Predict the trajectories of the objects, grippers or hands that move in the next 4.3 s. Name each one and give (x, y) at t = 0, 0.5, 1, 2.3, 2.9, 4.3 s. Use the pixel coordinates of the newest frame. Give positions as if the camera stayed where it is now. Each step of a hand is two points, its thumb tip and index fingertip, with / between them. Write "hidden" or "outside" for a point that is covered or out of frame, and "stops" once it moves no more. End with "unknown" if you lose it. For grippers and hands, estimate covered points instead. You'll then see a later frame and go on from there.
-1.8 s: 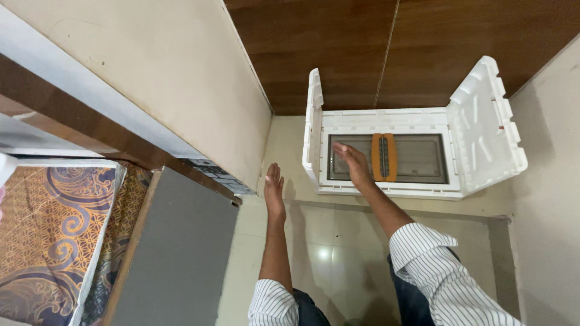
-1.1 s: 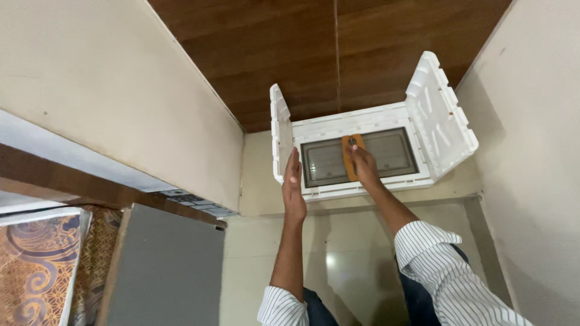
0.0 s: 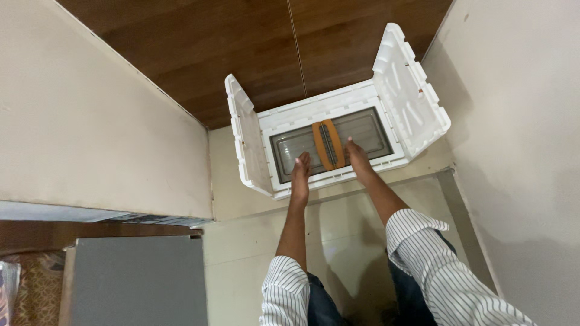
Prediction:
left hand: (296, 160)/(304, 153) (295, 164)/(301, 157) (296, 167)/(302, 161) (306, 157)/(308, 146) (318, 163)/(300, 140) (310, 160)/(305, 155)
right hand: (349, 139)/(340, 148) (343, 162)/(337, 152) (340, 164)/(339, 155) (341, 176)/(347, 171) (340, 175)/(346, 173) (364, 144)/(363, 140)

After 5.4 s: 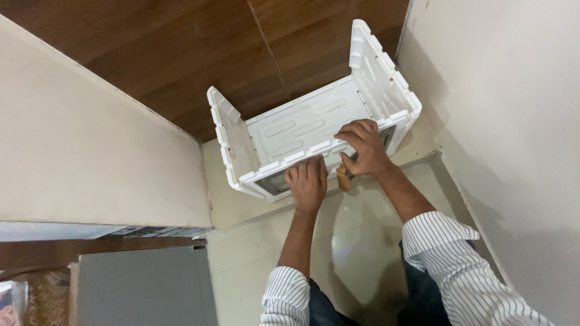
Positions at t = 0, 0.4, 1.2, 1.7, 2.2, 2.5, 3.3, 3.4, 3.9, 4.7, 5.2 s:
left hand: (321, 164)/(317, 155) (323, 163)/(312, 159) (322, 167)/(310, 159) (324, 167)/(318, 175) (318, 183)/(295, 170) (313, 187)/(284, 168) (301, 173)/(284, 171) (302, 170)/(287, 168) (300, 168)/(292, 165) (299, 159)/(281, 139) (279, 128)/(252, 112)
right hand: (342, 155)/(337, 137) (355, 154)/(340, 136) (358, 148)/(347, 130) (373, 140)/(359, 132) (356, 157)/(360, 151) (351, 152)/(368, 150) (339, 136)/(337, 134) (344, 130)/(340, 132) (347, 126)/(341, 134) (338, 104)/(330, 94) (321, 111)/(328, 88)

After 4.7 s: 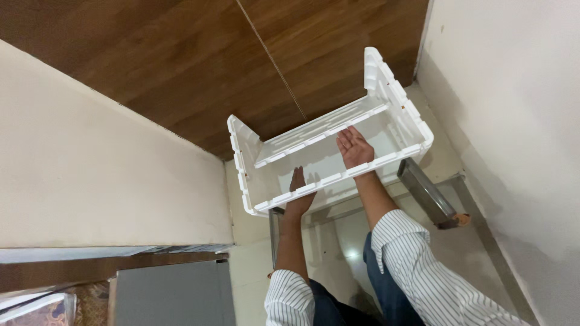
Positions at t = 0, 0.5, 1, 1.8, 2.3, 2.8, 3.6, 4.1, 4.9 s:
left hand: (317, 188)/(300, 168) (298, 159)/(273, 143) (297, 160)/(274, 141) (301, 147)/(283, 123) (304, 150)/(284, 128) (304, 154)/(287, 133) (318, 169)/(323, 163) (297, 134)/(281, 106) (298, 132)/(282, 100)
right hand: (356, 137)/(349, 126) (339, 144)/(346, 121) (338, 146)/(344, 126) (337, 187)/(334, 180) (333, 145)/(325, 169) (340, 129)/(342, 112) (335, 117)/(339, 97) (340, 112)/(335, 87) (372, 95)/(378, 86)

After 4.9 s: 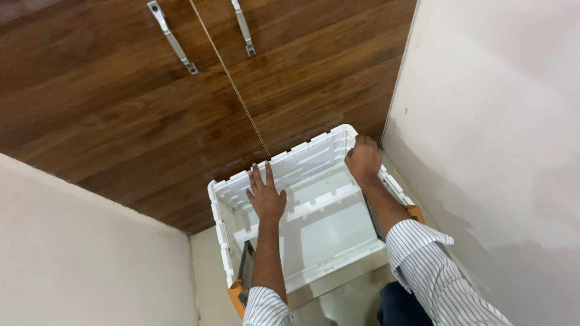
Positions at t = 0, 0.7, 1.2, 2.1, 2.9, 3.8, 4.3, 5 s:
white foldable storage box with orange-handled doors: (306, 210) (311, 208) (313, 205) (313, 201) (313, 192) (333, 207) (336, 199) (334, 201)
left hand: (284, 192)/(265, 161) (259, 201)/(230, 191) (255, 207)/(221, 203) (278, 212)/(268, 218) (287, 234)/(280, 242) (322, 285)/(298, 284) (313, 294)/(301, 276) (308, 308)/(276, 284)
right hand: (353, 150)/(357, 141) (306, 171)/(304, 148) (284, 189)/(273, 159) (312, 188)/(324, 191) (339, 211)/(341, 200) (425, 218)/(426, 210) (432, 219)/(432, 212) (431, 221)/(435, 202)

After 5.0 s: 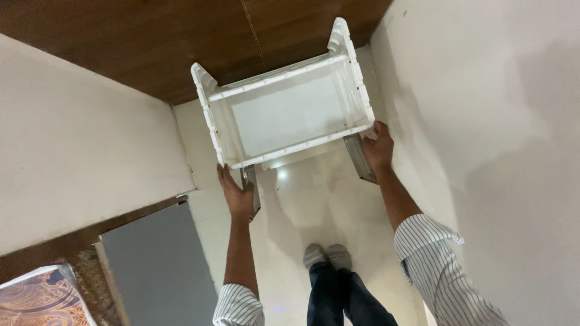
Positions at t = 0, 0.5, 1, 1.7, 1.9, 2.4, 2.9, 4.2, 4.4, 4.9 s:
white foldable storage box with orange-handled doors: (285, 105) (284, 104) (274, 103) (277, 106) (280, 107) (287, 107) (290, 109) (277, 91) (278, 90) (282, 87)
left hand: (249, 184)/(226, 164) (251, 178)/(230, 158) (237, 144)/(239, 137) (236, 122)/(253, 132) (237, 116)/(254, 130) (239, 114)/(251, 130) (243, 115)/(251, 128) (258, 86)/(240, 65) (255, 81)/(239, 49) (251, 71)/(242, 34)
right hand: (367, 136)/(376, 121) (354, 140)/(362, 125) (327, 129)/(328, 120) (316, 104)/(323, 106) (309, 123)/(318, 107) (320, 102)/(324, 115) (323, 109)/(327, 119) (310, 57)/(322, 43) (312, 58)/(324, 36) (344, 27)/(351, 5)

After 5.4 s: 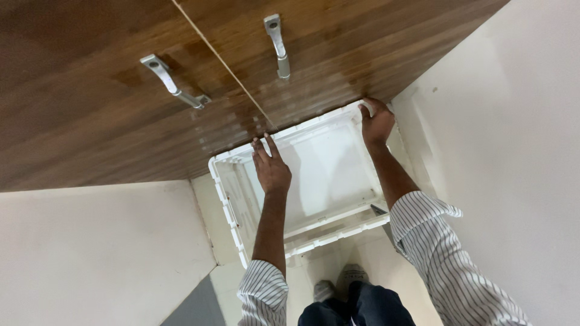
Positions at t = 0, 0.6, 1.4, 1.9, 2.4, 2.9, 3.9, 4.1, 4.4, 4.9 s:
left hand: (278, 164)/(262, 135) (259, 169)/(249, 153) (252, 184)/(232, 166) (227, 206)/(215, 194) (204, 238)/(210, 217) outside unknown
right hand: (361, 106)/(367, 99) (351, 111)/(361, 98) (358, 119)/(363, 97) (349, 159)/(347, 140) (362, 178)/(363, 166) (412, 298)/(386, 252) unknown

